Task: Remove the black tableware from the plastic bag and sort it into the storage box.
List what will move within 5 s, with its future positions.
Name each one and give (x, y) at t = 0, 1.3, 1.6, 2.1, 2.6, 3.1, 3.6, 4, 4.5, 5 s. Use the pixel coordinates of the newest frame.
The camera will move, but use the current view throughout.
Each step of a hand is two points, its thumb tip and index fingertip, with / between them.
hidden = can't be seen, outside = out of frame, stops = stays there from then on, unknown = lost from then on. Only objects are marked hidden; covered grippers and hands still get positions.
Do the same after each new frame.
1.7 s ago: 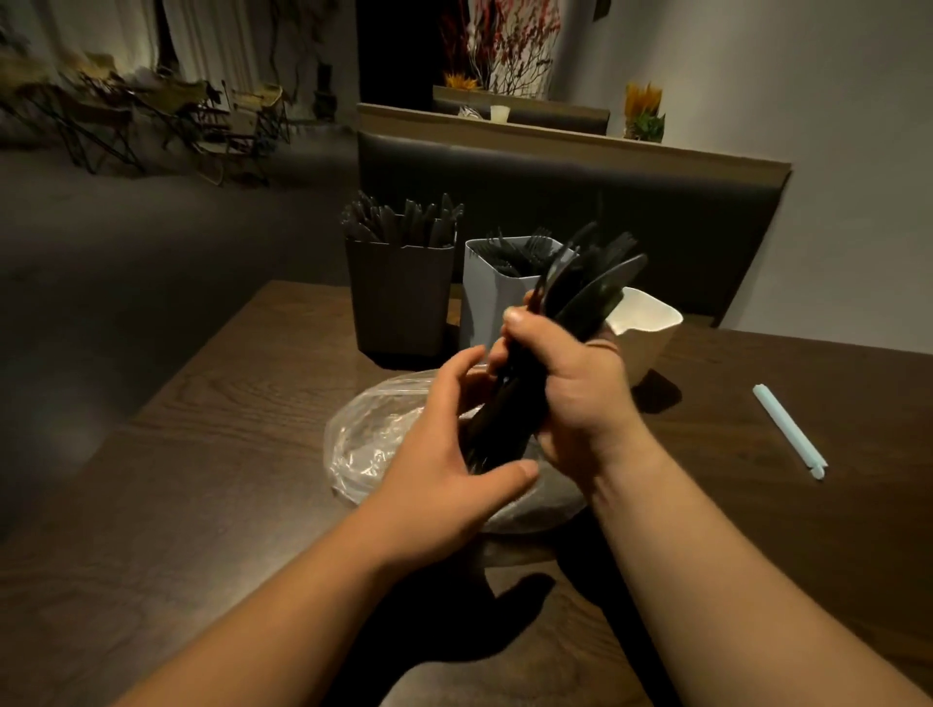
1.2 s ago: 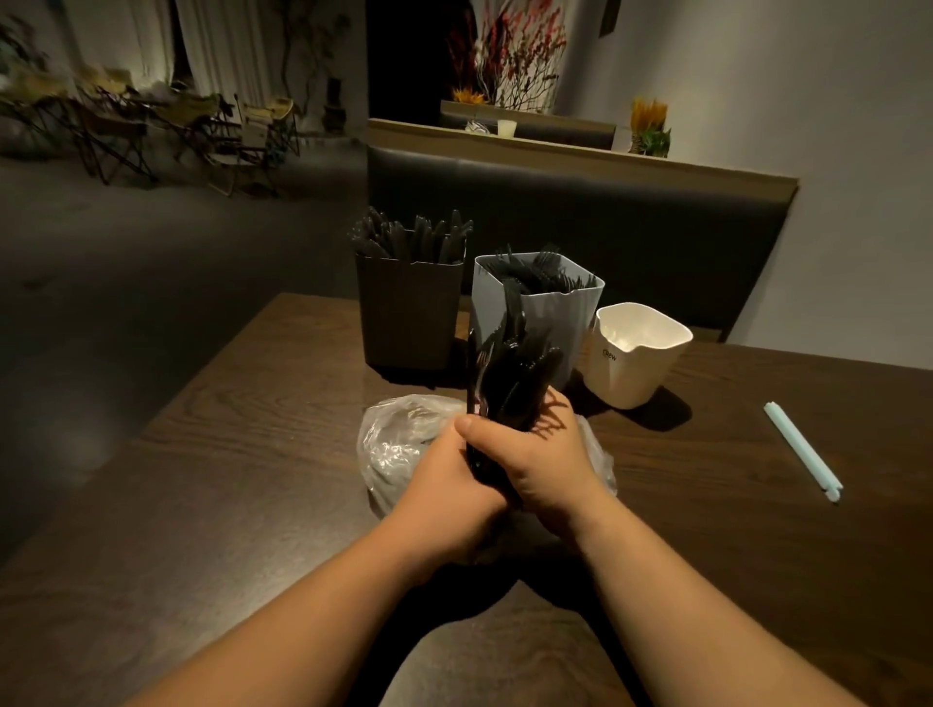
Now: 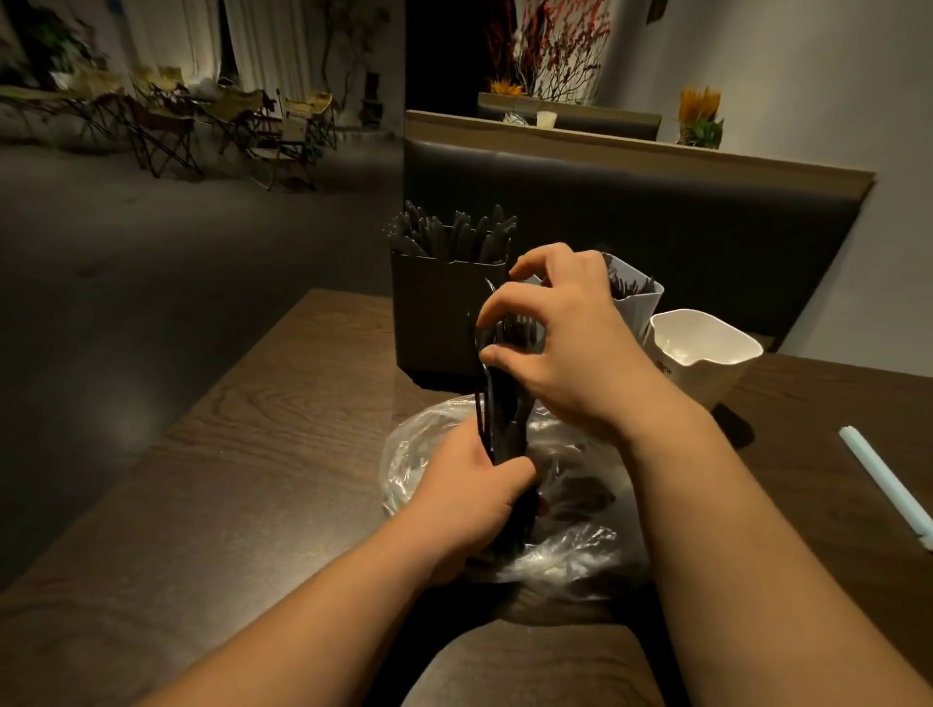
bundle of black plastic cutlery: (506, 415) (574, 430) (562, 437) (555, 429) (547, 409) (549, 403) (540, 410) (536, 405) (513, 394) (519, 401)
white plastic cup: (700, 357) (700, 357) (686, 364) (714, 374) (757, 347) stops
few black plastic forks: hidden hidden hidden hidden hidden (600, 340) (640, 303) (640, 325) (571, 363) (669, 315)
left hand: (532, 468)/(543, 439) (612, 479)/(609, 464) (603, 484)/(599, 466) (599, 469)/(592, 446) (590, 458)/(588, 454) (579, 450)/(581, 443) (570, 443)/(575, 440) (567, 439)/(570, 434) (572, 426)/(568, 444) (561, 432)/(564, 430)
right hand: (477, 351)/(477, 320) (793, 274)/(781, 273) (693, 324)/(691, 329) (695, 325)/(702, 294) (585, 291)/(572, 316) (605, 299)/(597, 300) (737, 209)/(700, 208) (722, 225)/(666, 226) (579, 281)/(588, 270) (749, 195)/(782, 169)

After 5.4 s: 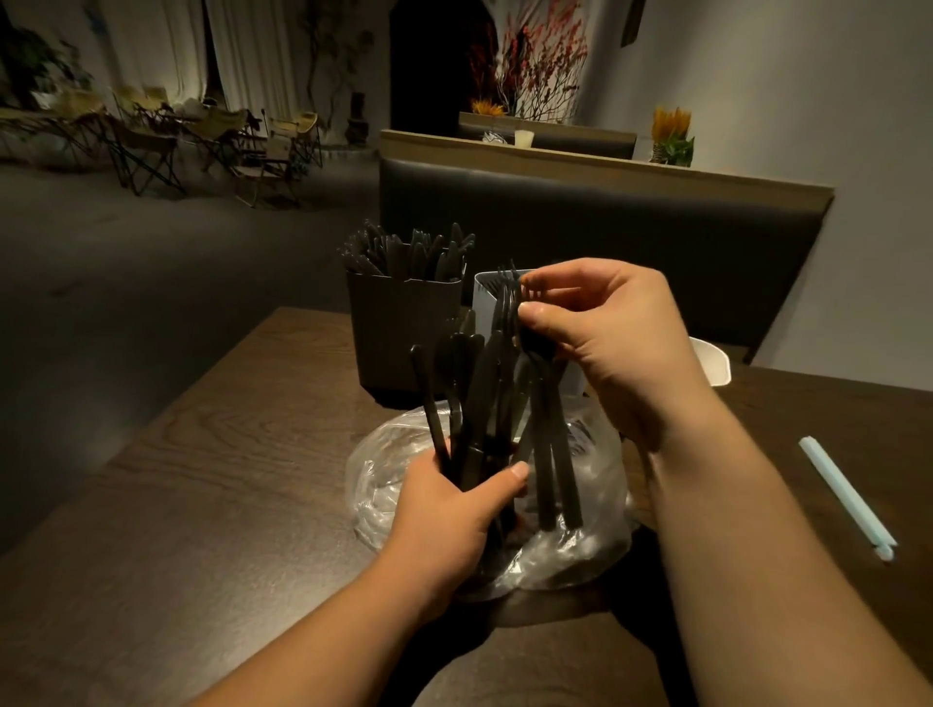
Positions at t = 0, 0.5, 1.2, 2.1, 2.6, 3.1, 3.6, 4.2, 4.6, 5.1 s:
bundle of black plastic cutlery: (477, 423) (482, 425) (456, 422) (458, 421) (453, 420) (445, 420) (432, 423) (433, 421) (439, 417) (425, 408)
few black plastic forks: (548, 415) (558, 405) (640, 254) (568, 283) hidden hidden hidden hidden hidden hidden
few black plastic forks: hidden hidden hidden hidden hidden (515, 383) (518, 370) (531, 343) (556, 325) (530, 329)
left hand: (525, 465)/(518, 445) (525, 472)/(519, 444) (509, 445)/(503, 450) (510, 446)/(504, 445) (508, 443)/(506, 448) (492, 436)/(502, 426) (480, 430)/(496, 418) (483, 432)/(494, 402) (495, 440)/(498, 417) (477, 417)/(482, 401)
right hand: (525, 308)/(519, 281) (535, 307)/(536, 283) (710, 181)/(721, 143) (582, 264)/(566, 224) (553, 273)/(562, 240) (503, 343)/(513, 359) (516, 310)/(518, 312) (519, 322)/(487, 303) (535, 304)/(538, 273) (517, 317)/(499, 312)

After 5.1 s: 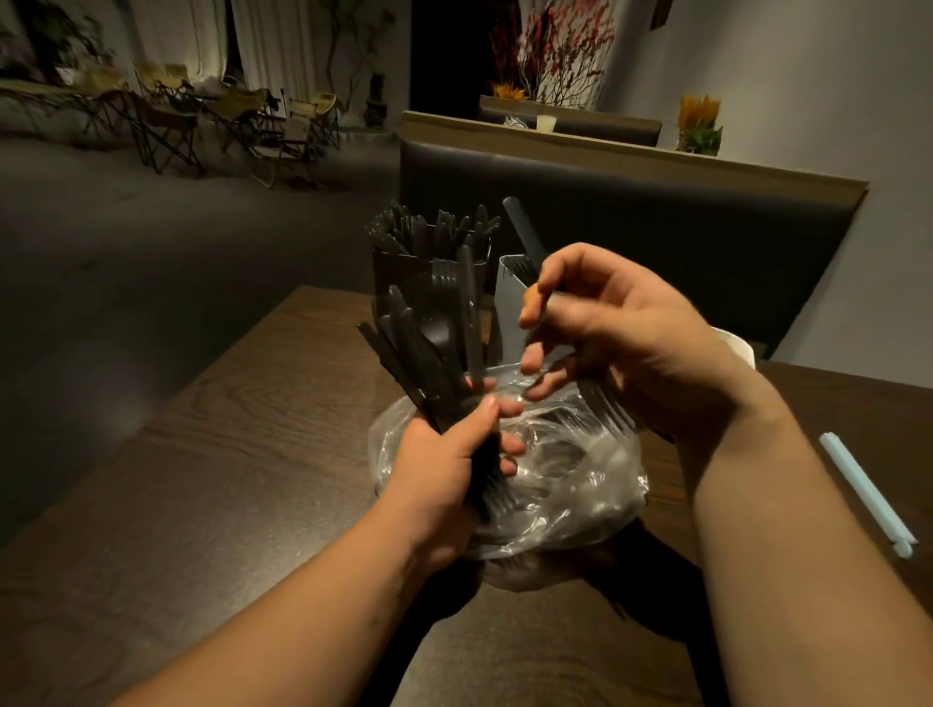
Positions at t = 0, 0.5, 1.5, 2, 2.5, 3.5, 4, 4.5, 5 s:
bundle of black plastic cutlery: (449, 386) (366, 381) (384, 384) (394, 383) (402, 376) (381, 387) (372, 379) (390, 379) (422, 380)
few black plastic forks: (561, 309) (468, 386) (566, 388) (499, 400) (497, 421) (458, 397) (468, 380) (491, 333) (687, 207)
left hand: (501, 397)/(505, 382) (417, 353)/(429, 372) (450, 363)/(447, 394) (452, 366)/(469, 390) (458, 367)/(482, 375) (428, 367)/(456, 372) (422, 359)/(442, 346) (462, 371)/(478, 366) (473, 376)/(474, 397)
right hand: (548, 296)/(530, 291) (436, 424)/(454, 411) (558, 425)/(547, 422) (501, 433)/(493, 426) (486, 452)/(457, 451) (477, 433)/(468, 419) (528, 396)/(513, 385) (552, 304)/(555, 293) (794, 169)/(822, 155)

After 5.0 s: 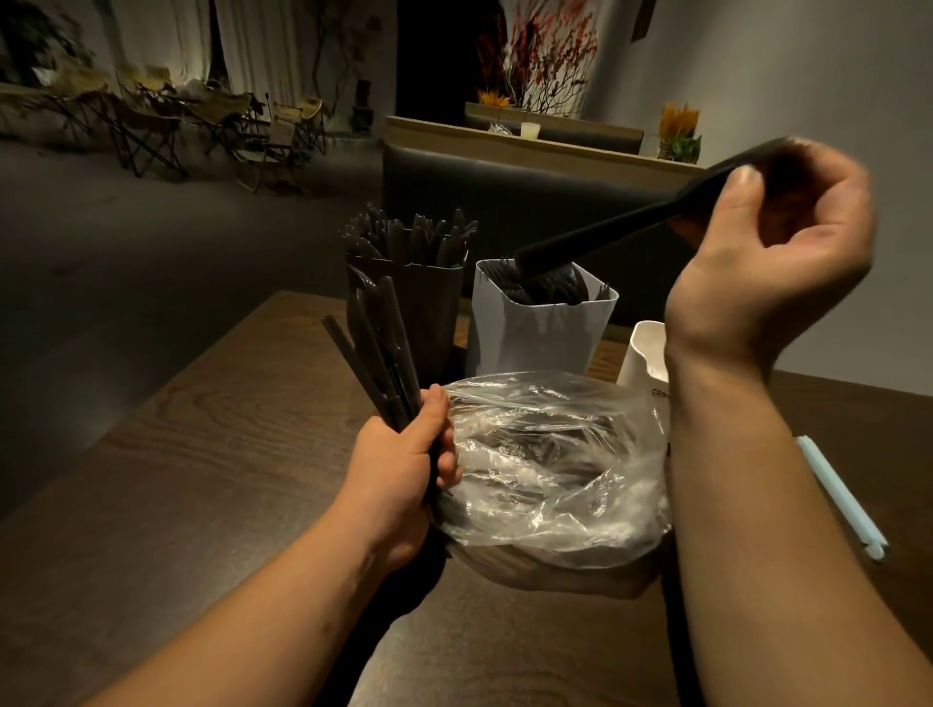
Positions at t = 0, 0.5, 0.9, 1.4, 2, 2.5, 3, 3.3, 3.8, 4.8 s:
bundle of black plastic cutlery: (394, 386) (395, 384) (434, 392) (461, 387) (475, 409) (467, 403) (468, 406) (471, 408) (455, 400) (465, 405)
few black plastic forks: (656, 211) (635, 235) (565, 280) hidden hidden hidden hidden hidden hidden hidden
few black plastic forks: hidden hidden hidden hidden (549, 332) (590, 334) (518, 384) (523, 380) (623, 350) (549, 392)
left hand: (445, 383)/(448, 403) (451, 388)/(450, 414) (471, 392)/(485, 402) (491, 412)/(511, 403) (511, 436)/(519, 432) (498, 425)/(499, 436) (500, 429)/(497, 438) (503, 431)/(505, 442) (496, 404)/(512, 430) (500, 436)/(504, 463)
right hand: (757, 174)/(785, 160) (688, 196)/(708, 172) (578, 289)/(568, 252) (512, 265)/(498, 276) (542, 242)/(541, 244) (568, 243)/(564, 227) (511, 293)/(519, 288) (514, 301)/(515, 286) (614, 243)/(615, 211) (505, 323)/(486, 299)

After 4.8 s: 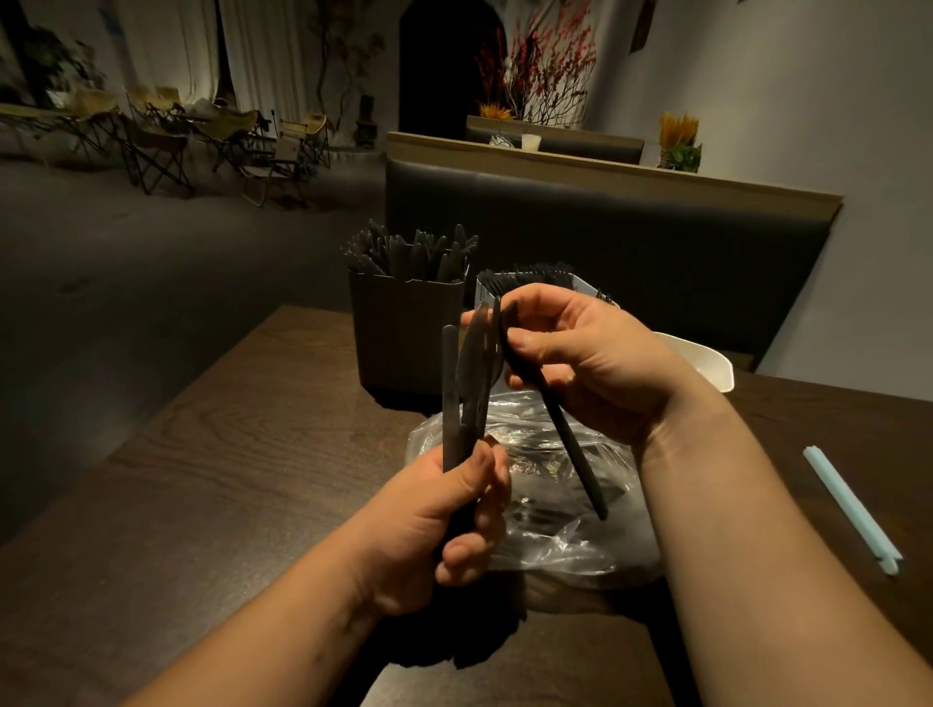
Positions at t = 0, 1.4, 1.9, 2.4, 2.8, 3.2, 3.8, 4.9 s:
bundle of black plastic cutlery: (466, 423) (452, 414) (475, 433) (454, 423) (446, 415) (458, 425) (464, 435) (463, 409)
few black plastic forks: (551, 408) (574, 390) (535, 382) (590, 332) (652, 191) (589, 270) hidden hidden
left hand: (501, 455)/(506, 481) (477, 413)/(520, 440) (502, 443)/(505, 496) (484, 419)/(515, 445) (466, 408)/(494, 433) (477, 438)/(507, 432) (495, 438)/(518, 421) (479, 430)/(499, 414)
right hand: (505, 339)/(486, 316) (559, 290)/(550, 272) (536, 290)/(512, 266) (616, 240)/(604, 227) (708, 118)/(693, 98) (611, 238)/(582, 228) (456, 376)/(467, 386) (555, 302)/(520, 305)

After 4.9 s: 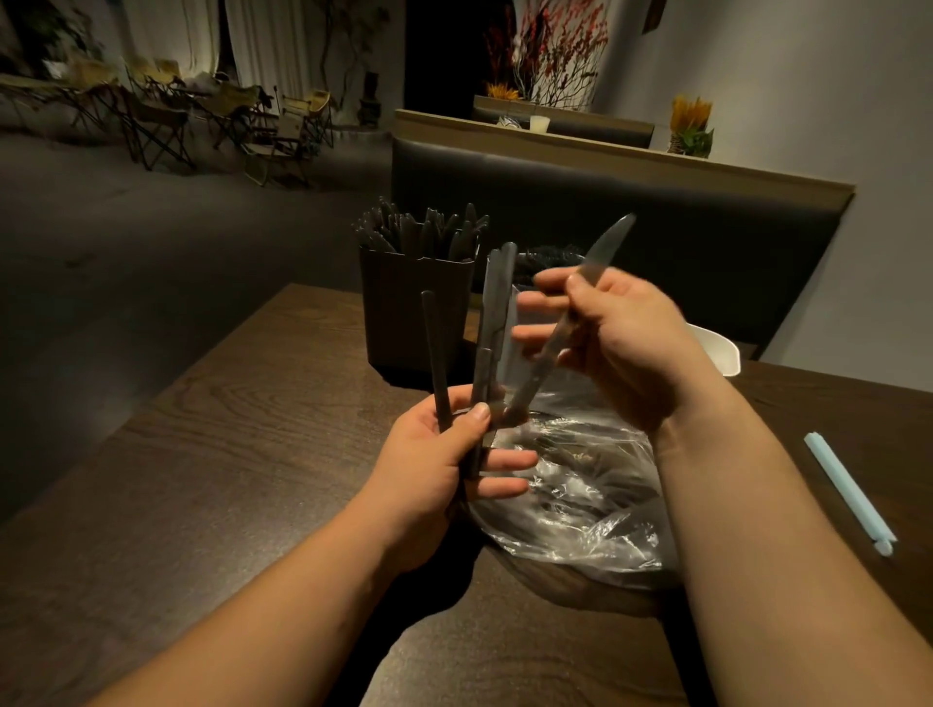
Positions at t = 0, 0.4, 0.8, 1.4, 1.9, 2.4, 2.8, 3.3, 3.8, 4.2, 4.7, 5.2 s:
bundle of black plastic cutlery: (474, 386) (454, 384) (434, 366) hidden hidden hidden hidden hidden hidden hidden hidden hidden
clear plastic bag: (571, 481) (571, 481) (571, 481) (571, 481) (571, 481) (571, 481) (571, 481) (571, 481) (571, 481) (571, 481) (571, 481) (579, 514)
few black plastic knives: (569, 321) (506, 342) (550, 258) (569, 310) (528, 123) (477, 146) (465, 169) (439, 220) hidden hidden hidden hidden
single black plastic fork: hidden hidden hidden (448, 393) (409, 376) (403, 364) (409, 368) (427, 374) (474, 391) (532, 336) (650, 228) hidden
left hand: (489, 406)/(509, 392) (468, 394)/(490, 374) (450, 379)/(472, 366) (483, 394)/(491, 408) (432, 371)/(456, 392) (432, 361)/(449, 380) (434, 370)/(458, 384) (434, 378)/(474, 379) (459, 402)/(456, 392) (479, 401)/(463, 392) (509, 458)/(516, 445) (556, 565)/(545, 468)
right hand: (567, 282)/(532, 284) (497, 374)/(480, 358) (534, 279)/(535, 293) (545, 278)/(530, 284) (508, 92)/(485, 110) (447, 111)/(446, 141) (417, 175)/(461, 137) (431, 214)/(426, 184) (508, 379)/(494, 376) (510, 334)/(504, 335) (695, 165)/(726, 112) (613, 326)/(599, 308)

